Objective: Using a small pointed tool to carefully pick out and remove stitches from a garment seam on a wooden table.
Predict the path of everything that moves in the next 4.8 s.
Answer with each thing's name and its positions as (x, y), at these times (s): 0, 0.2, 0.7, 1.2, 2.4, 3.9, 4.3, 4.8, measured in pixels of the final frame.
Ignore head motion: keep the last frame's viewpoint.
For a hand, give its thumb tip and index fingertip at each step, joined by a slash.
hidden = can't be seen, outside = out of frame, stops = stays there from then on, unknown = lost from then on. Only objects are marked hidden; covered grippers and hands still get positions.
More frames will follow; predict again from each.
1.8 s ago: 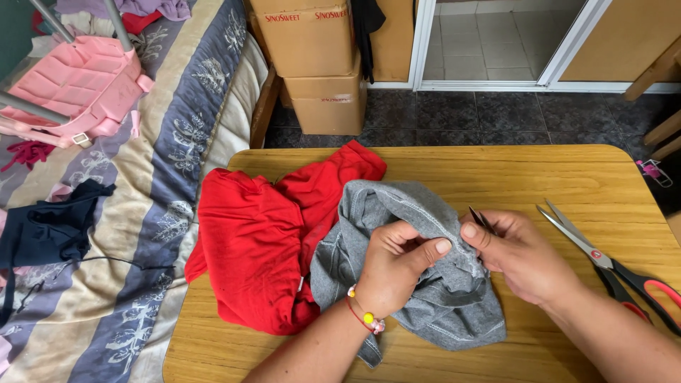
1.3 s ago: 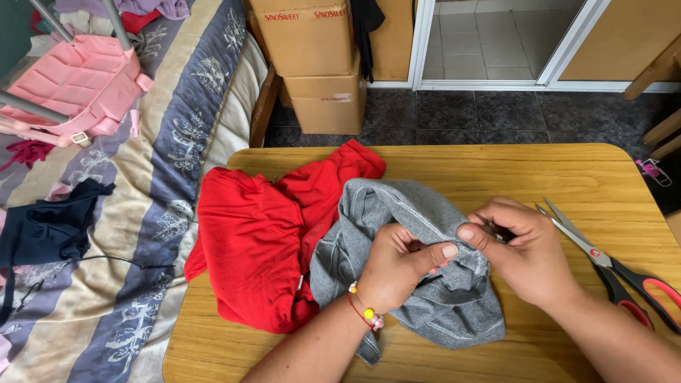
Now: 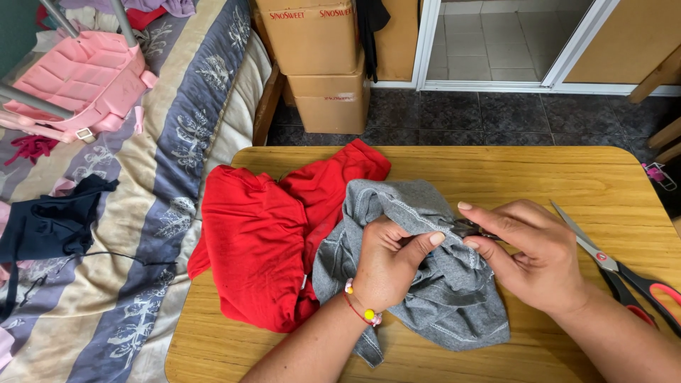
small dark thread snips: (476, 229) (474, 229) (474, 231) (467, 232) (456, 233) (484, 234) (496, 215) (503, 213)
left hand: (443, 235)/(446, 236) (444, 235)/(446, 236) (446, 237)/(452, 234) (450, 240)/(445, 255) (449, 241)/(405, 265) (432, 228)/(426, 232) (449, 236)/(421, 252) (460, 250)/(462, 243)
right hand: (468, 240)/(466, 208) (467, 241)/(466, 208) (466, 241)/(463, 210) (464, 241)/(463, 214) (463, 242)/(460, 216) (458, 243)/(470, 246) (470, 229)/(479, 228) (476, 223)/(484, 219)

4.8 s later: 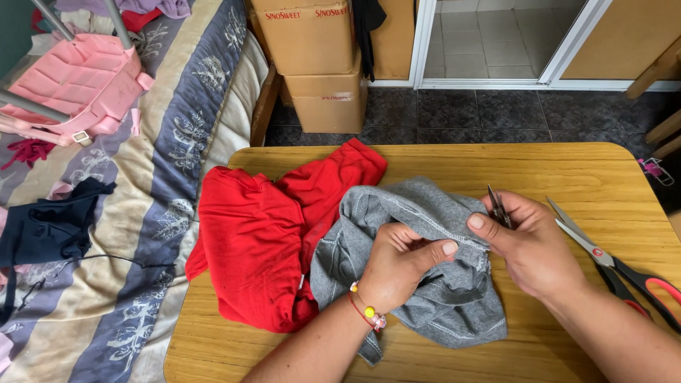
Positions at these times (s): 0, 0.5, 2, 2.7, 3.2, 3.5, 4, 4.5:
small dark thread snips: (499, 211) (485, 222) (471, 230) (458, 235) (460, 234) (456, 235) (456, 238) (457, 228)
left hand: (456, 248)/(458, 242) (451, 240)/(451, 236) (444, 236)/(447, 236) (447, 240)/(445, 248) (446, 239)/(450, 232) (447, 239)/(448, 243) (448, 240)/(451, 241) (440, 234)/(441, 238)
right hand: (472, 221)/(480, 217) (460, 230)/(466, 224) (463, 238)/(463, 214) (461, 241)/(453, 221) (460, 239)/(456, 220) (467, 238)/(454, 223) (471, 236)/(449, 224) (465, 236)/(457, 217)

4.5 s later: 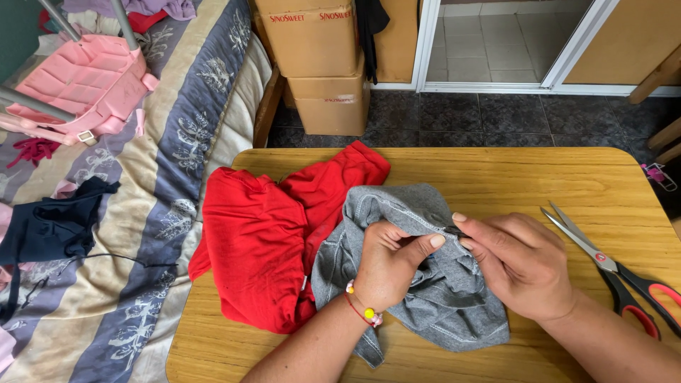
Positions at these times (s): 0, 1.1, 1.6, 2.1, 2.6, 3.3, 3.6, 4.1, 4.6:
small dark thread snips: (461, 232) (460, 233) (460, 234) (458, 237) (458, 244) (488, 225) (507, 223) (500, 226) (486, 229)
left hand: (444, 237)/(444, 242) (445, 239)/(448, 235) (447, 240)/(451, 237) (449, 243)/(451, 245) (452, 246)/(455, 248) (449, 240)/(449, 232) (455, 246)/(454, 245) (455, 250)/(459, 245) (448, 238)/(449, 240)
right hand: (469, 240)/(461, 221) (469, 240)/(459, 222) (469, 241)/(460, 221) (469, 242)/(460, 224) (473, 243)/(451, 229) (461, 233)/(452, 224) (472, 222)/(475, 222) (466, 229)/(469, 223) (459, 239)/(458, 234)

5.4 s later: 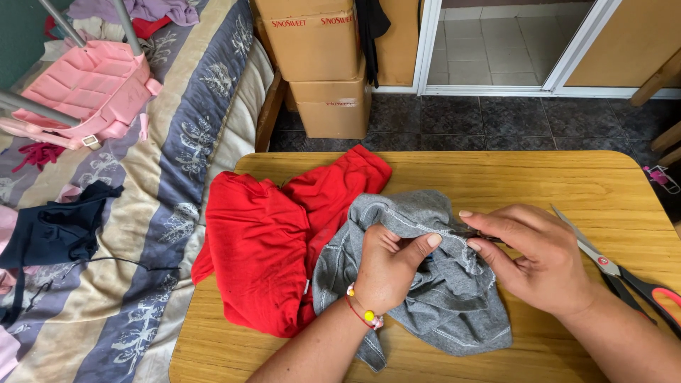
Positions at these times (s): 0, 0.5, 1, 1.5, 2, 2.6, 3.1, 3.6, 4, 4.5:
small dark thread snips: (480, 234) (472, 237) (467, 238) (472, 237) (470, 237) (473, 240) (459, 238) (458, 244) (497, 224) (503, 230)
left hand: (440, 235)/(445, 225) (445, 240)/(449, 230) (448, 243)/(452, 234) (447, 241)/(451, 231) (448, 241)/(451, 233) (447, 243)/(451, 236) (450, 246)/(455, 235) (452, 246)/(456, 241) (451, 244)/(451, 239) (445, 239)/(442, 254)
right hand: (471, 242)/(467, 220) (468, 245)/(463, 222) (467, 246)/(462, 226) (470, 244)/(468, 224) (466, 244)/(465, 223) (464, 244)/(471, 226) (466, 249)/(462, 225) (474, 249)/(454, 234) (475, 232)/(480, 202) (468, 234)/(474, 239)

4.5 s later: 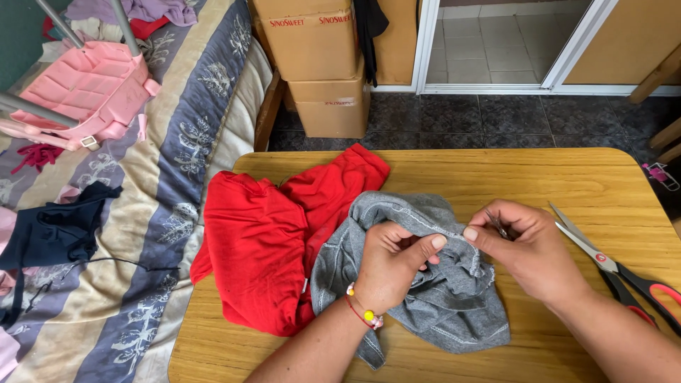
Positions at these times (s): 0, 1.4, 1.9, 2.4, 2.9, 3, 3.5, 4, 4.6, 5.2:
small dark thread snips: (500, 228) (496, 224) (478, 232) (477, 234) (472, 237) (469, 238) (468, 240) (464, 241) (469, 244) (482, 235)
left hand: (442, 237)/(439, 252) (444, 237)/(444, 236) (440, 235)/(442, 232) (443, 239)/(446, 237) (448, 243)/(453, 237) (450, 245)/(453, 239) (450, 248)/(452, 242) (450, 249)/(449, 249) (449, 249)/(452, 242) (444, 241)/(439, 255)
right hand: (465, 232)/(472, 237) (476, 234)/(482, 205) (469, 240)/(469, 217) (467, 242)/(466, 221) (464, 243)/(465, 226) (462, 245)/(463, 227) (461, 248)/(461, 228) (461, 252)/(458, 231) (461, 251)/(452, 232) (459, 252)/(457, 227)

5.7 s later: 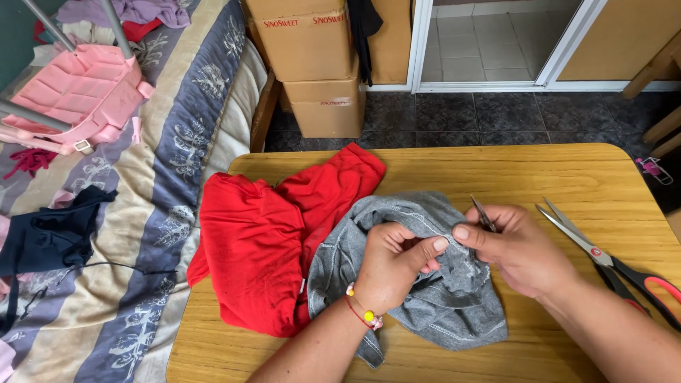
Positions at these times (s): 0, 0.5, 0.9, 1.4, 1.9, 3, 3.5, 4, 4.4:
small dark thread snips: (484, 218) (472, 217) (480, 230) (477, 232) (473, 234) (472, 245) (488, 226) (484, 216) (493, 220)
left hand: (446, 241)/(439, 256) (451, 249)/(452, 244) (438, 234)/(424, 255) (436, 234)/(424, 253) (441, 237)/(420, 260) (423, 222)/(427, 238) (405, 213)/(393, 220) (451, 242)/(449, 229) (455, 250)/(449, 242)
right hand: (457, 234)/(466, 235) (454, 232)/(459, 233) (465, 240)/(465, 211) (464, 240)/(458, 213) (460, 243)/(459, 214) (456, 253)/(458, 251) (476, 237)/(475, 235) (460, 227)/(451, 219) (461, 225)/(465, 222)

